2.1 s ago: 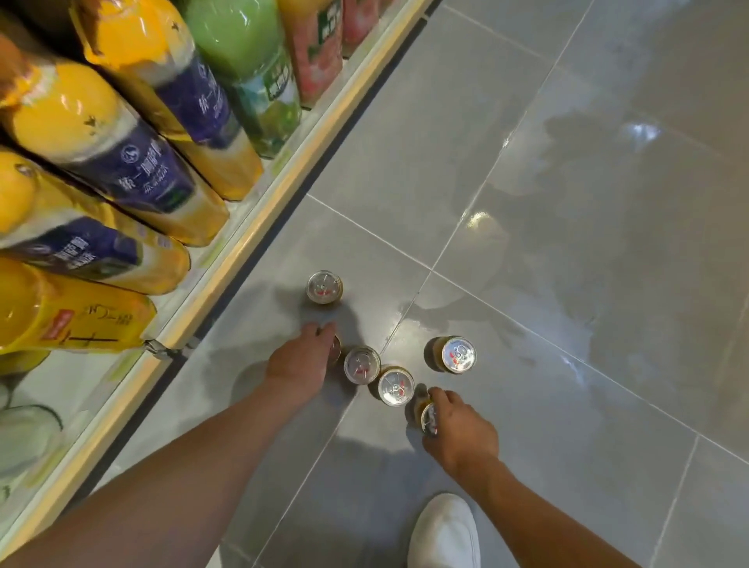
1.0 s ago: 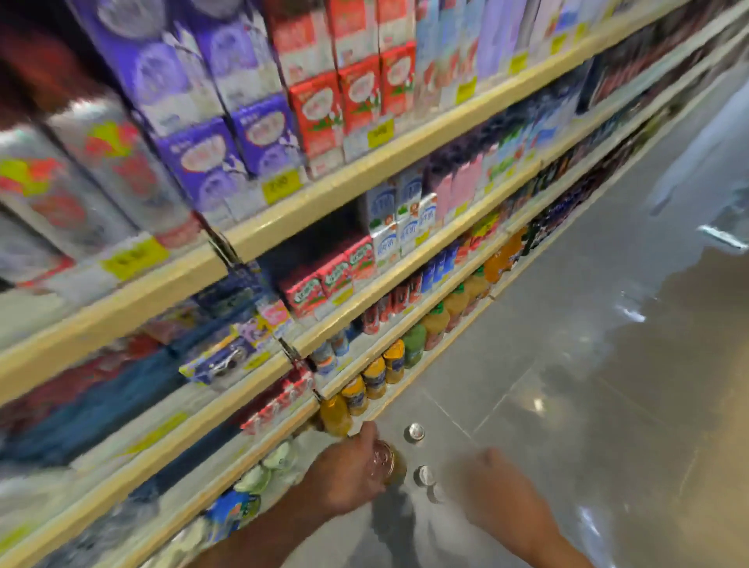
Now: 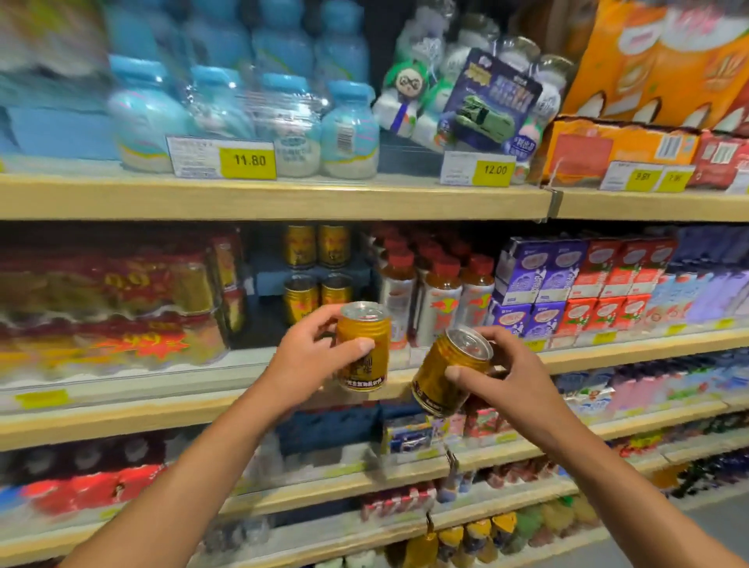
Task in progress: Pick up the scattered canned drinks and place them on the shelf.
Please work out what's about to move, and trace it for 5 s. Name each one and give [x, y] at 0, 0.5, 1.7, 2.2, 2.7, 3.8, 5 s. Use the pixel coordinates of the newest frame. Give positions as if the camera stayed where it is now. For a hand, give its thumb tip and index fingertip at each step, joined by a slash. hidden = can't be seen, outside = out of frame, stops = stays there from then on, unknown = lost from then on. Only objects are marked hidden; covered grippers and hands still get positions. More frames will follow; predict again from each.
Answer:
gold drink can: [363, 345] [298, 319] [297, 326] [291, 305] [296, 260] stops
gold drink can: [452, 370] [371, 318] [335, 256] stops
left hand: [371, 343]/[362, 311] [305, 314]/[285, 287] [305, 325]/[286, 297] [302, 320]/[279, 300] [307, 275]/[289, 252] [313, 310]/[280, 295] outside/[569, 505]
right hand: [446, 372]/[460, 342] [365, 318]/[382, 290] [324, 252]/[351, 233] [317, 287]/[353, 267] [321, 293]/[353, 276] [321, 311]/[337, 317] outside

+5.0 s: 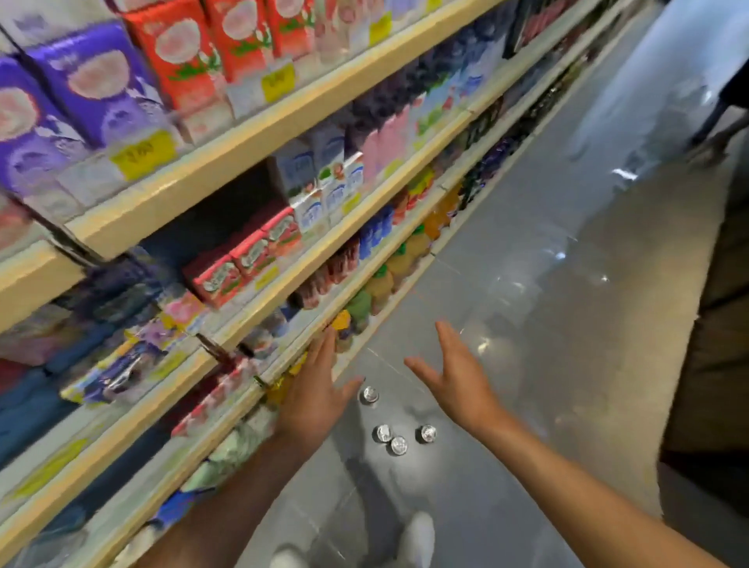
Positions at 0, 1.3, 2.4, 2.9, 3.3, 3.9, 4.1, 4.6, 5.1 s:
gold drink can: [382, 433] [386, 433] [360, 419] [217, 484] hidden hidden hidden outside outside
gold drink can: [397, 445] [396, 444] [392, 419] [306, 428] outside hidden hidden outside outside
left hand: [367, 372]/[332, 322] [384, 440]/[387, 420] [362, 434]/[359, 401] [250, 511]/[221, 432] outside outside outside outside outside
right hand: [407, 357]/[437, 317] [390, 447]/[397, 435] [383, 432]/[395, 407] [298, 462]/[312, 385] outside unknown

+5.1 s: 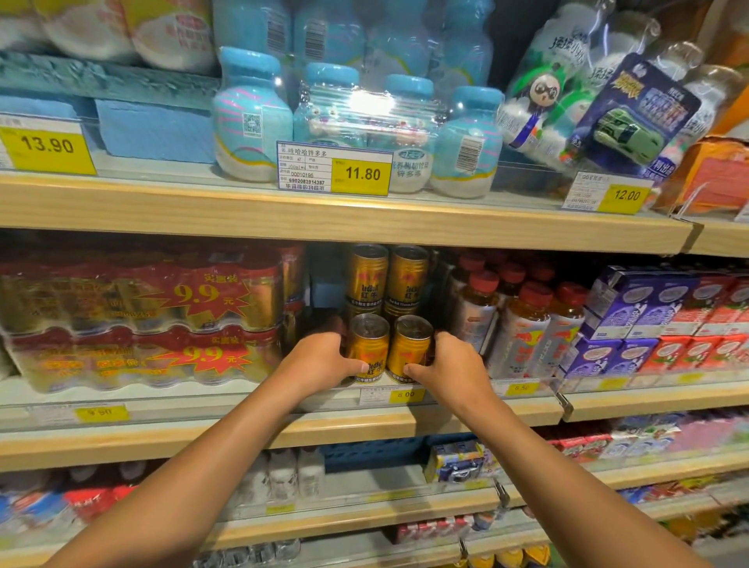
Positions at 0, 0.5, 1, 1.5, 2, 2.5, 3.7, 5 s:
gold drink can: outside outside outside outside outside outside outside [715, 545]
left hand: [368, 362]/[345, 344] [370, 358]/[348, 331] [373, 368]/[329, 332] [539, 448]/[469, 349] outside/[675, 518] outside outside [728, 557]/[707, 490]
right hand: [404, 364]/[426, 354] [402, 356]/[423, 348] [398, 368]/[419, 343] [532, 450]/[555, 369] outside outside outside outside

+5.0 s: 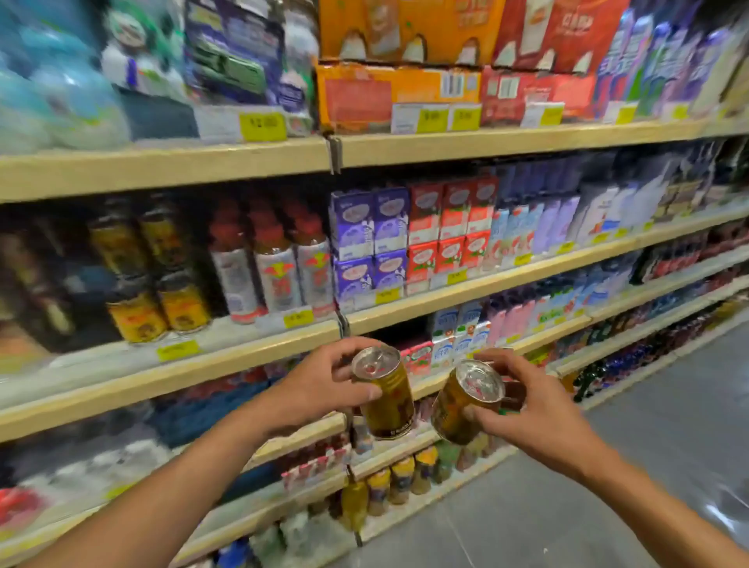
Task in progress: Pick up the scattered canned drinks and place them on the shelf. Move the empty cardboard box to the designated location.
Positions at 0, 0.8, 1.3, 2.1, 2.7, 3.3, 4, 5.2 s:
gold drink can: [384, 391] [82, 293] [84, 253] [102, 266] [100, 266] [97, 265] [88, 264] outside
gold drink can: [467, 402] [163, 306] [129, 274] [135, 257] [136, 256] [140, 256] [128, 255] outside
left hand: [379, 396]/[382, 353] [86, 272]/[104, 269] [96, 243]/[84, 217] [122, 295]/[96, 266] [127, 302]/[95, 268] [121, 300]/[96, 270] [118, 295]/[91, 266] outside
right hand: [468, 417]/[474, 364] [166, 304]/[197, 266] [123, 266]/[168, 239] [161, 261]/[167, 260] [160, 287]/[169, 297] [161, 290]/[176, 290] [146, 296]/[174, 282] outside

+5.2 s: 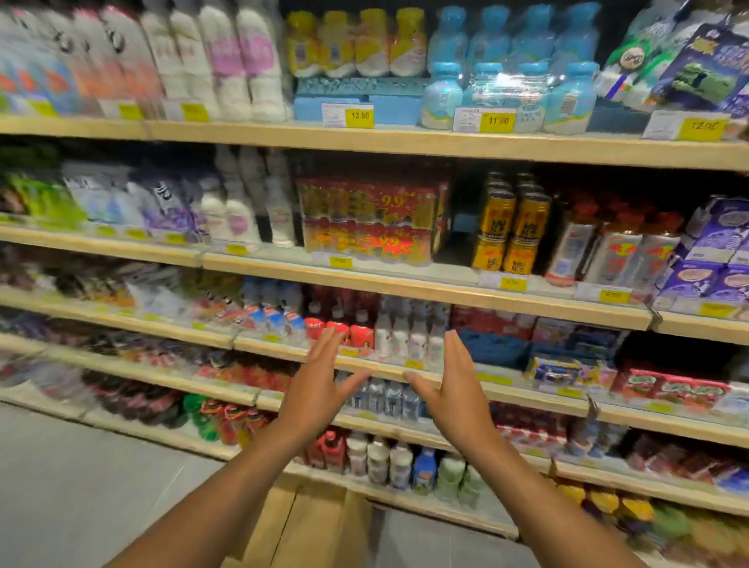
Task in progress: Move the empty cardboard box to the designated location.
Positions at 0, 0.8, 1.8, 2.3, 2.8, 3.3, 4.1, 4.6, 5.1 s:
empty open cardboard box: [302, 525] [302, 525] [288, 526] [287, 536] outside outside hidden hidden hidden
left hand: [370, 368]/[345, 322] [213, 494]/[228, 478] [238, 551]/[231, 564] outside outside outside unknown
right hand: [406, 368]/[449, 326] [269, 505]/[288, 485] outside outside outside unknown

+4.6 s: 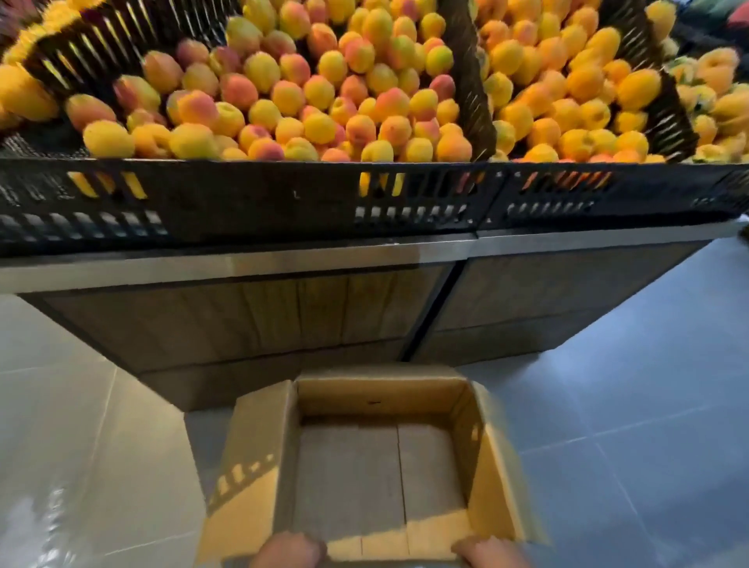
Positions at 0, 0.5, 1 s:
empty open cardboard box: [374, 471] [392, 432] [389, 422]
left hand: [319, 542]/[320, 537] [356, 486]/[359, 482] [358, 471]/[361, 467]
right hand: [454, 552]/[472, 530] [452, 468]/[441, 467] [436, 459]/[431, 457]

